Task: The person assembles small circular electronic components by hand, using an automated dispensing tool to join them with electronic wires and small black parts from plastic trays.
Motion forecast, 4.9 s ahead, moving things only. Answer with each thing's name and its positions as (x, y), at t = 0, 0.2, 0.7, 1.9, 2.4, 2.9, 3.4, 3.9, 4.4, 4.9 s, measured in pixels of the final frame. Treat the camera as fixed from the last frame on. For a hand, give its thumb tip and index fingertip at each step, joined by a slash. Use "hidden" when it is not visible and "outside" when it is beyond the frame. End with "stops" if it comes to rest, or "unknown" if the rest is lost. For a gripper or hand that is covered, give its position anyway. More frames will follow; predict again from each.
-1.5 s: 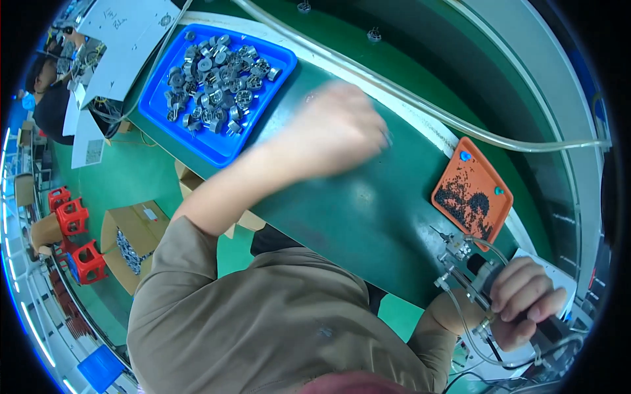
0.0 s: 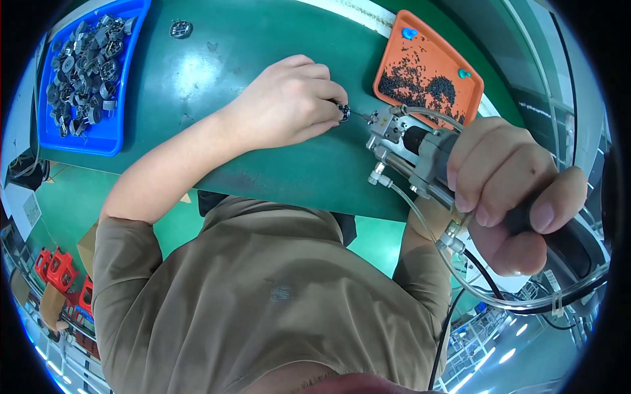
pneumatic auto-feed screwdriver: (461, 175) (454, 165) (450, 165) (480, 178) (456, 177) (498, 213) (492, 192) (452, 176) (436, 161) (484, 233)
small round black component: (343, 112) (344, 111) (344, 112) (343, 110) (347, 112) (347, 112) (347, 111) (348, 112) (347, 110) (357, 121)
left hand: (329, 122)/(330, 115) (329, 122)/(330, 114) (328, 121)/(332, 112) (328, 117)/(334, 109) (333, 124)/(337, 114) (398, 89)/(415, 71) (330, 121)/(336, 114) (333, 120)/(338, 113) (333, 117)/(337, 108) (340, 130)/(345, 121)
right hand: (523, 289)/(543, 224) (521, 274)/(539, 207) (519, 285)/(533, 214) (547, 286)/(565, 233) (514, 303)/(536, 245) (527, 327)/(550, 278) (532, 319)/(567, 262) (515, 305)/(531, 240) (490, 306)/(514, 219) (491, 290)/(528, 254)

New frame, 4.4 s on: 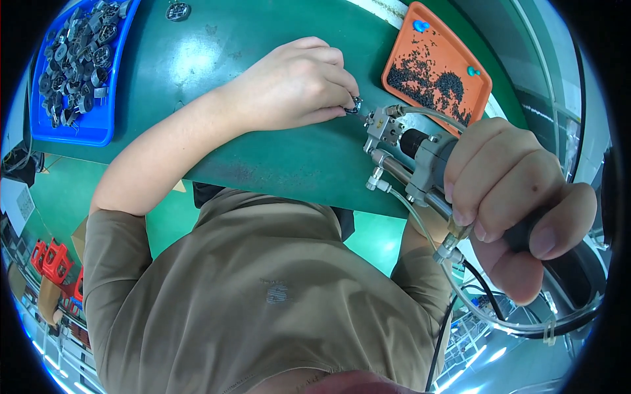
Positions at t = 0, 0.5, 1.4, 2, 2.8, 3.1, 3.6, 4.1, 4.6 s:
pneumatic auto-feed screwdriver: (458, 177) (498, 253) (525, 245) (510, 206) (480, 171) (485, 160) (520, 212) (495, 188) (472, 184)
small round black component: (353, 104) (364, 117) hidden hidden hidden hidden hidden hidden hidden
small round black component: hidden outside outside (349, 92) (353, 93) (354, 93) (349, 98) (354, 105) (355, 105)
left hand: (338, 111)/(343, 102) (345, 126)/(351, 116) outside (336, 93)/(339, 87) unknown
right hand: (497, 329)/(534, 249) (498, 308)/(536, 275) (528, 334)/(569, 277) (542, 311)/(571, 264) (536, 287)/(561, 225) (543, 261)/(558, 200) (556, 312)/(580, 269) (543, 304)/(564, 253) (515, 312)/(544, 251)

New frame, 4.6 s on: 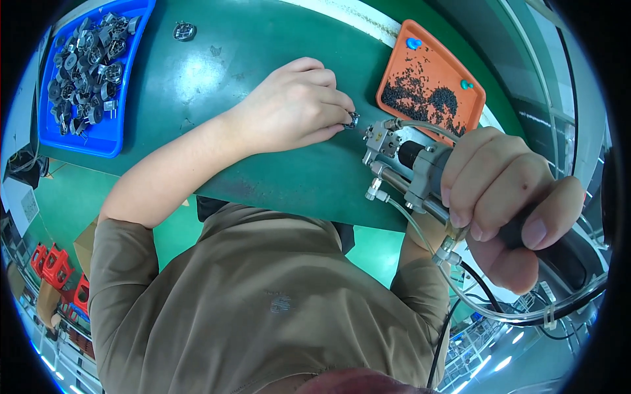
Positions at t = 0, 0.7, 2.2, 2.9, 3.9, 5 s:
pneumatic auto-feed screwdriver: (456, 185) (473, 194) (521, 202) (482, 177) (462, 160) (483, 192)
left hand: (333, 127)/(339, 119) (332, 130)/(331, 123) outside (329, 125)/(332, 118) (332, 122)/(337, 114) (335, 126)/(340, 118)
right hand: (508, 307)/(530, 242) (471, 225)/(494, 182) (572, 293)/(585, 237) (535, 279)/(550, 215) (518, 283)/(534, 217) (543, 297)/(558, 238)

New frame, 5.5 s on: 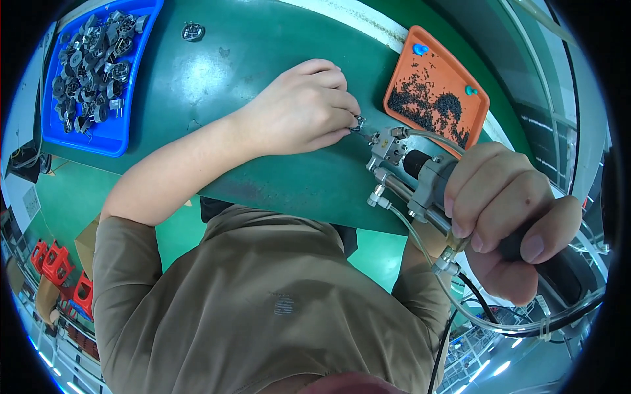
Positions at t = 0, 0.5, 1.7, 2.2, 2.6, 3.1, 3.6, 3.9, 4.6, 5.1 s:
pneumatic auto-feed screwdriver: (457, 195) (451, 185) (520, 253) (499, 210) (474, 189) (466, 183) (464, 182) (465, 183) (502, 219) (484, 199)
small round black component: hidden hidden outside (348, 98) (353, 121) stops
left hand: (341, 132)/(347, 122) (343, 128)/(348, 120) outside (333, 108)/(337, 99) (338, 130)/(342, 123) stops
right hand: (509, 313)/(529, 250) (505, 304)/(526, 233) (517, 328)/(561, 277) (542, 309)/(567, 261) (533, 293)/(547, 233) (526, 287)/(538, 225) (528, 292)/(539, 226) (528, 289)/(537, 227) (545, 323)/(562, 278) (545, 305)/(557, 254)

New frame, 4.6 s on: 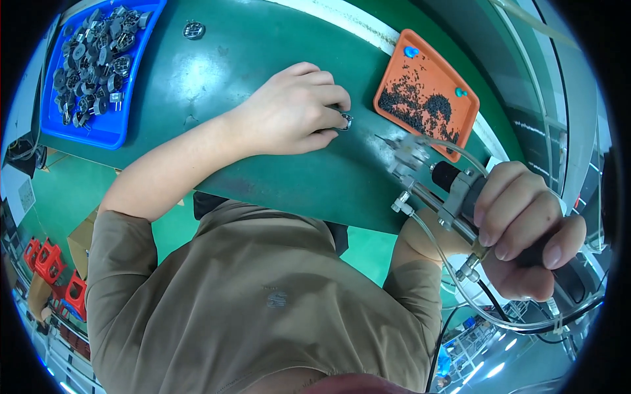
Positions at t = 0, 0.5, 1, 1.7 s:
pneumatic auto-feed screwdriver: (487, 207) (469, 188) (437, 180) (502, 242)
right hand: (537, 308)/(551, 260) (536, 290)/(543, 237) (504, 291)/(515, 229) (528, 321)/(547, 281)

